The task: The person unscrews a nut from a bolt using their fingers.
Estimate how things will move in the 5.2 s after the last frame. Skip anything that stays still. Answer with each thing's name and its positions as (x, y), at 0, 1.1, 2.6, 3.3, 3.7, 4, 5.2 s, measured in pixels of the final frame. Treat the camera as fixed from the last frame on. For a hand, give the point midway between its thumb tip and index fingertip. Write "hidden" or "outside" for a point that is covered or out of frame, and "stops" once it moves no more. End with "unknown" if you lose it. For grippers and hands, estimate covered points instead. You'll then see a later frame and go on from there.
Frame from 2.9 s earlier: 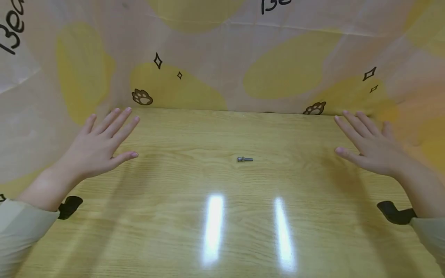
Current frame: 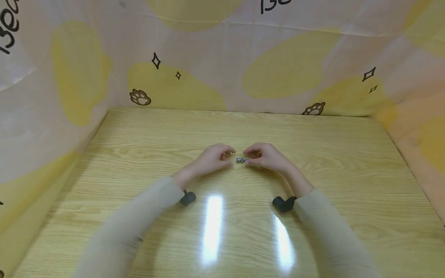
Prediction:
left hand: (232, 158) (239, 161) (241, 159) (239, 157) stops

